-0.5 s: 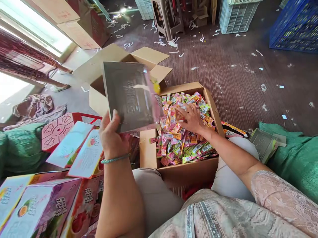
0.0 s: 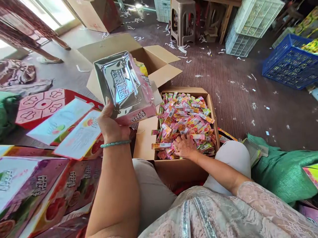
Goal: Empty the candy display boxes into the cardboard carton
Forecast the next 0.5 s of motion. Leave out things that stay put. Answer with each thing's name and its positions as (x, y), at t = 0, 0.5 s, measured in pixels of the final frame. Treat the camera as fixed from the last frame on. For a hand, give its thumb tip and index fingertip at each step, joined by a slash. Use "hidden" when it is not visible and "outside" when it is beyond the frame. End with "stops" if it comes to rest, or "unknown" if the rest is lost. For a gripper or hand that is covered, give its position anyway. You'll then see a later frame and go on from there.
right hand: (174, 151)/(174, 141) (166, 145)/(160, 126)

